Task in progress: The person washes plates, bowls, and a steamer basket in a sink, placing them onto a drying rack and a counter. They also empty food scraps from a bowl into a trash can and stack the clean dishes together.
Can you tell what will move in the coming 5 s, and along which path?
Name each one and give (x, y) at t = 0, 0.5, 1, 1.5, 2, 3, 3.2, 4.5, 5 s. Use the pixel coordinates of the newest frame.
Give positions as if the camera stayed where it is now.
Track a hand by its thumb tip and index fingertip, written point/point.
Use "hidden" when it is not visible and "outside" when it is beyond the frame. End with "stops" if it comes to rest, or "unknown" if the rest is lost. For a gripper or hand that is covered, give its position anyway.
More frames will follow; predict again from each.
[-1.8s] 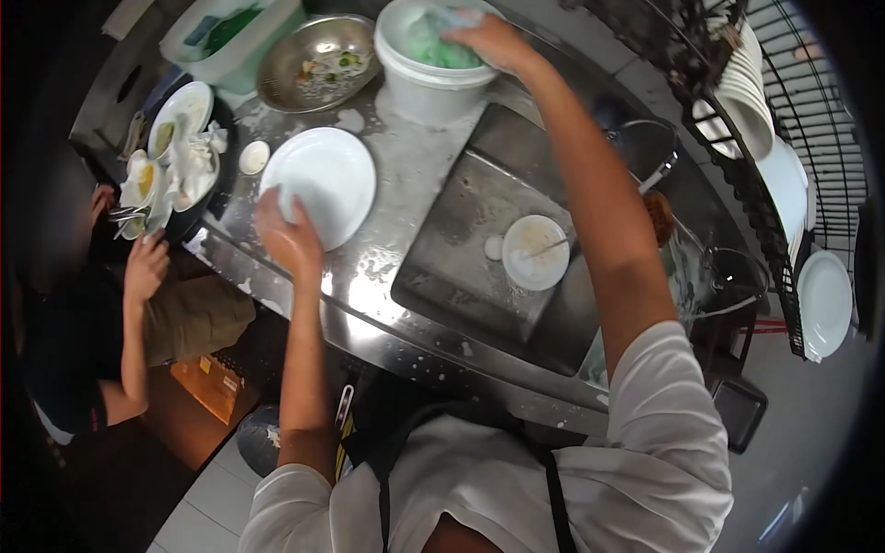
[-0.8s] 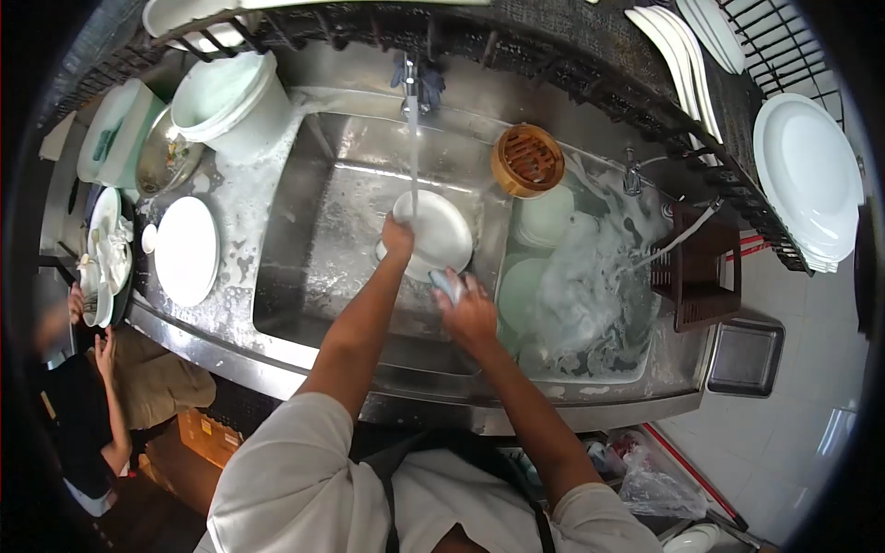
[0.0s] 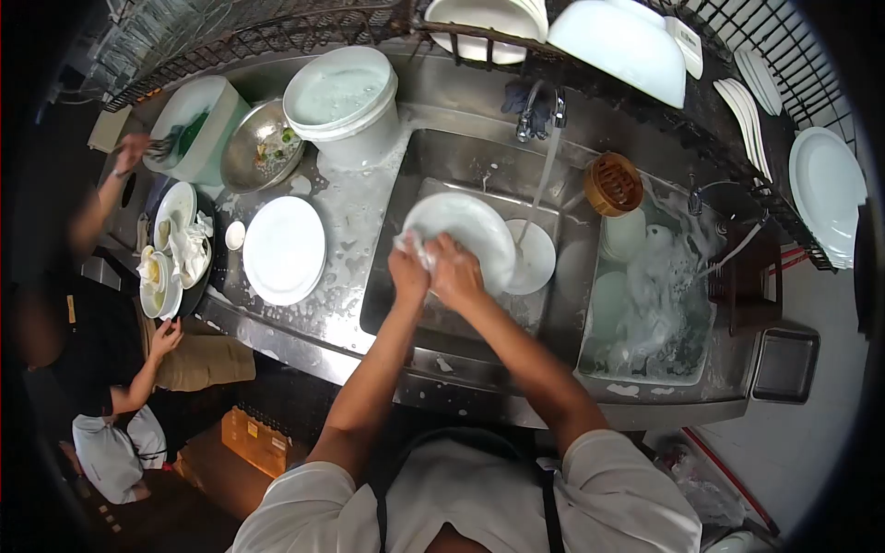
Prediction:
blue-green sponge: (423, 253) (456, 261) (488, 268) (541, 306) (553, 298) hidden hidden (569, 313) (504, 255)
white round plate: (460, 245) (438, 241) (287, 251) (282, 249) (282, 249) (282, 249) (282, 249) hidden hidden
white round plate: (528, 257) (528, 257) (528, 257) (528, 257) (524, 247) (448, 251) (387, 233) (282, 248) (282, 248)
left hand: (409, 236)/(415, 244) (390, 230)/(388, 244) (251, 274)/(248, 288) (478, 255)/(473, 251) (506, 245)/(492, 246) (395, 244)/(389, 251) (341, 230)/(335, 238) (497, 262)/(493, 265) (470, 253)/(462, 252)
right hand: (441, 257)/(437, 238) (454, 249)/(427, 233) (489, 252)/(477, 243) (543, 307)/(541, 291) (555, 295)/(554, 280) (447, 219)/(419, 217) (426, 231)/(403, 221) (570, 321)/(572, 296) (513, 271)/(518, 247)

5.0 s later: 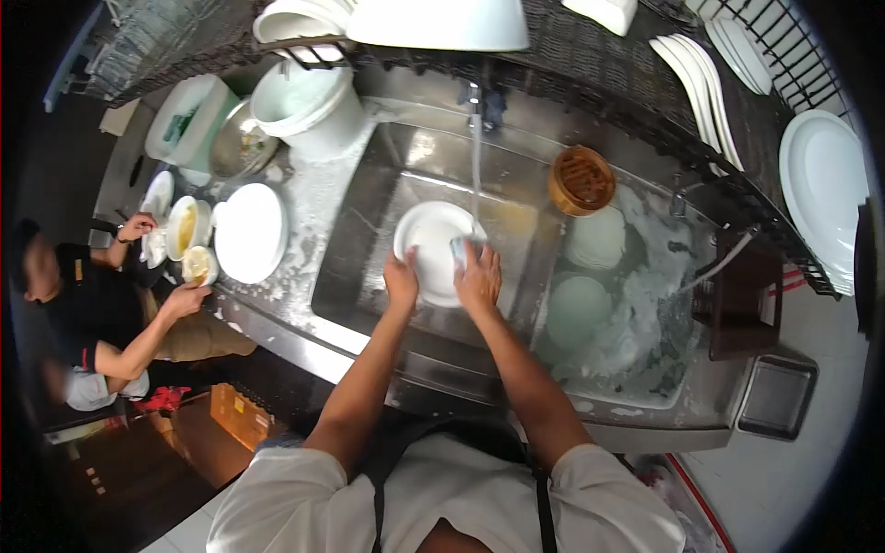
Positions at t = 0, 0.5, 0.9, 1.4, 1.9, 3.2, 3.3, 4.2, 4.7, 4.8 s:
blue-green sponge: (462, 250) (395, 227) (377, 230) (340, 163) (304, 94) stops
white round plate: (440, 253) (371, 243) (348, 231) (296, 227) (219, 237) (267, 262) (299, 284) (640, 269) hidden hidden
left hand: (412, 246)/(408, 244) (356, 225)/(372, 230) (340, 215)/(357, 229) (320, 213)/(329, 226) (237, 257)/(235, 264) (261, 264)/(254, 255) (275, 278)/(261, 260) (326, 386)/(320, 370) (312, 413)/(304, 404) (303, 420)/(294, 411)
right hand: (459, 267)/(465, 242) (395, 245)/(385, 214) (362, 245)/(356, 224) (338, 233)/(324, 230) (280, 104)/(300, 93) (318, 230)/(352, 216) (359, 244)/(382, 230) (621, 294)/(630, 284) (627, 296)/(626, 290) (630, 292)/(626, 288)

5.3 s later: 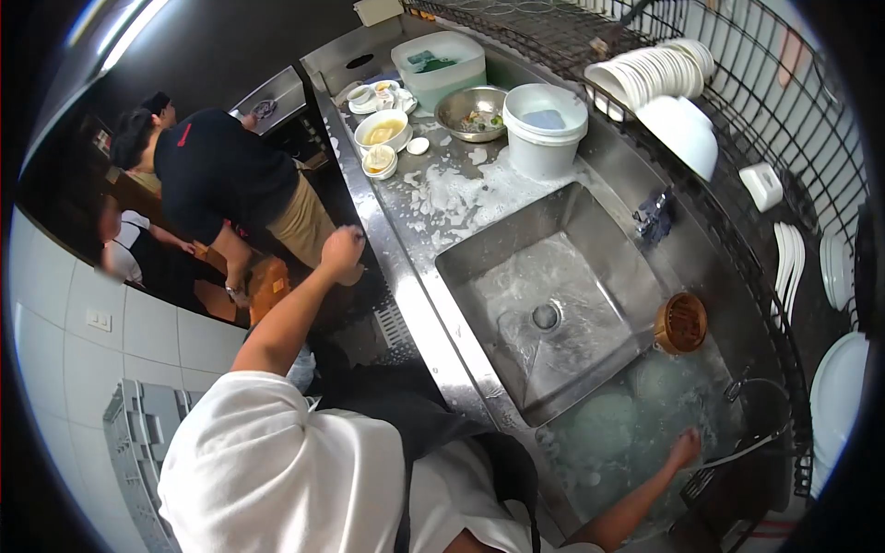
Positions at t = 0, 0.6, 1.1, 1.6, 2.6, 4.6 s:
small white bowl: (379, 162) (391, 170) (420, 182) (428, 179) (461, 85) (590, 327)
left hand: (361, 240)/(360, 235) (378, 168)/(378, 158) (410, 178)/(412, 176) (415, 186)/(422, 183) (447, 84)/(456, 72) (599, 296)/(601, 287)
right hand: (688, 430)/(688, 426) (475, 226)/(480, 223) (417, 170)/(424, 163) (412, 178)/(416, 172) (460, 127)/(470, 123) (591, 332)/(596, 332)

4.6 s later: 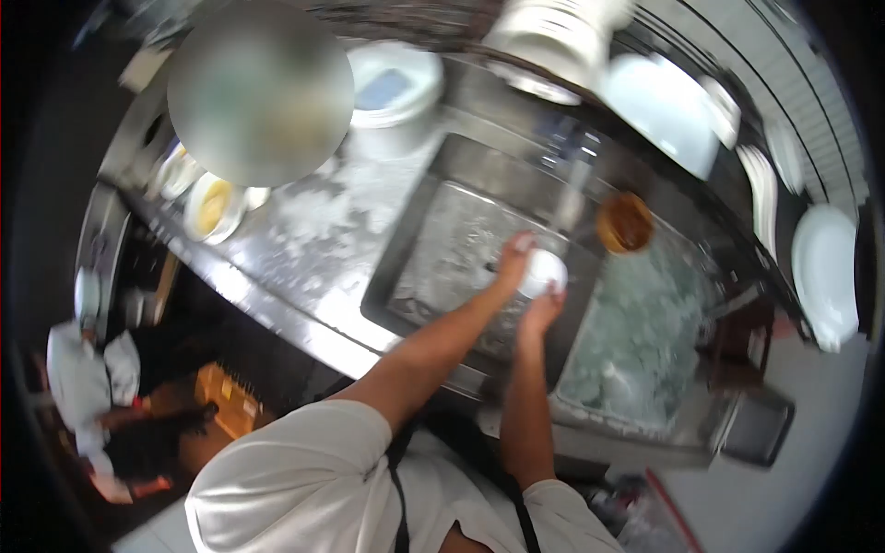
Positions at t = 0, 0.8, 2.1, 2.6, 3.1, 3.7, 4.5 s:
small white bowl: (542, 274) (342, 191) (336, 178) stops
white soup bowl: (212, 206) (208, 202) (241, 179) (278, 90) (261, 92) (401, 239) (509, 332)
white paper napkin: hidden hidden (219, 215) (219, 215) (219, 215) (219, 215) (241, 155)
tiny white sauce dish: (256, 195) (256, 195) (566, 249) (545, 234) hidden hidden hidden
left hand: (539, 246)/(533, 233) (196, 210)/(187, 200) (194, 191)/(204, 172) (241, 105)/(240, 81) (220, 100)/(215, 77) (291, 234)/(302, 227) (235, 182)/(236, 167)
right hand: (548, 281)/(551, 276) (357, 188)/(367, 185) (548, 244)/(574, 247) (524, 236)/(554, 225) (428, 164)/(461, 155) (414, 249)/(421, 238) (531, 315)/(533, 313)

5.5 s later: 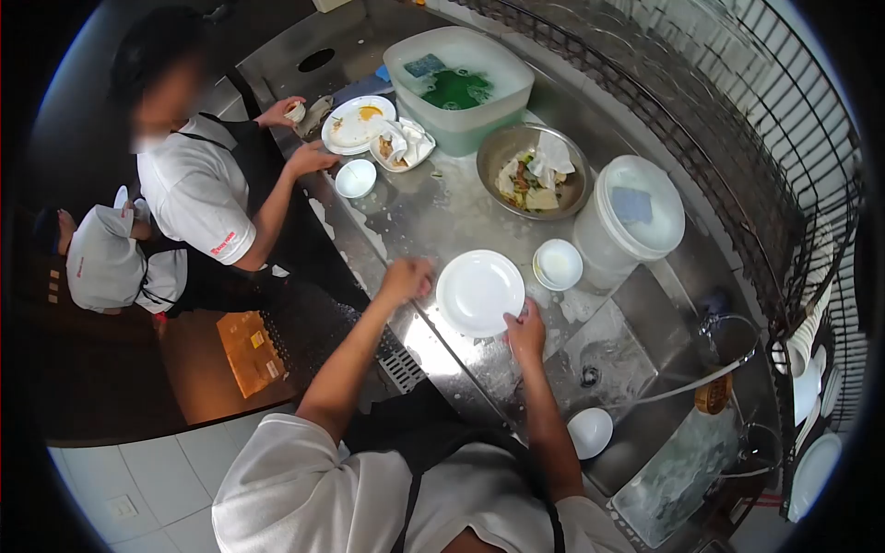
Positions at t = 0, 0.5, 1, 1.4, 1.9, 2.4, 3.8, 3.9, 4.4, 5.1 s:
square white dish: (402, 145) (402, 147) (484, 159) (532, 103) (614, 400) (629, 354) hidden hidden (605, 318) (605, 318)
sauce-stained white plate: (358, 124) (358, 124) (358, 124) (358, 124) (358, 124) (358, 124) (602, 376) (624, 381) (656, 429) (653, 419)
left hand: (431, 268)/(426, 272) (400, 159)/(403, 157) (469, 170)/(464, 160) (509, 125)/(504, 88) (600, 401)/(598, 379) (424, 302)/(416, 294) (591, 359)/(589, 356) (609, 341)/(614, 349) (600, 354)/(609, 360) (626, 372)/(626, 374)
right hand: (507, 316)/(523, 301) (511, 337)/(514, 331) (522, 371)/(524, 365) (573, 394)/(571, 389) (611, 411)/(612, 402) (620, 370)/(618, 367) (635, 391)/(644, 378) (650, 395)/(661, 385) (634, 449)/(645, 450) (651, 435)/(657, 430)

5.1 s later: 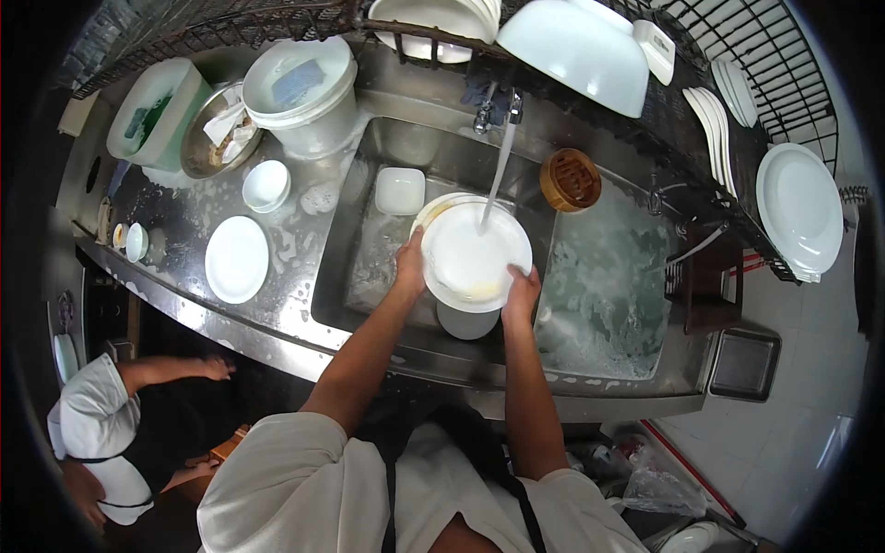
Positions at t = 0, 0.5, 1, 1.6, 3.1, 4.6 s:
sauce-stained white plate: (477, 257) (479, 294) (454, 232) (475, 222) stops
sauce-stained white plate: (445, 214) (463, 238) hidden hidden hidden hidden
small white cup: (135, 242) (135, 242) (135, 242) (135, 242) (481, 205) hidden
tiny cup of orange sauce: (120, 236) (120, 236) (120, 236) (120, 236) (120, 236) (364, 225)
left hand: (419, 228)/(431, 229) (421, 249)/(437, 258) (356, 263)/(351, 255) (223, 270)/(207, 278) (135, 224)/(128, 217) (344, 248)/(342, 187)
right hand: (510, 273)/(516, 262) (502, 323)/(514, 305) (467, 252)/(467, 249) (464, 239)/(452, 233) (512, 209)/(503, 209) (362, 212)/(363, 201)

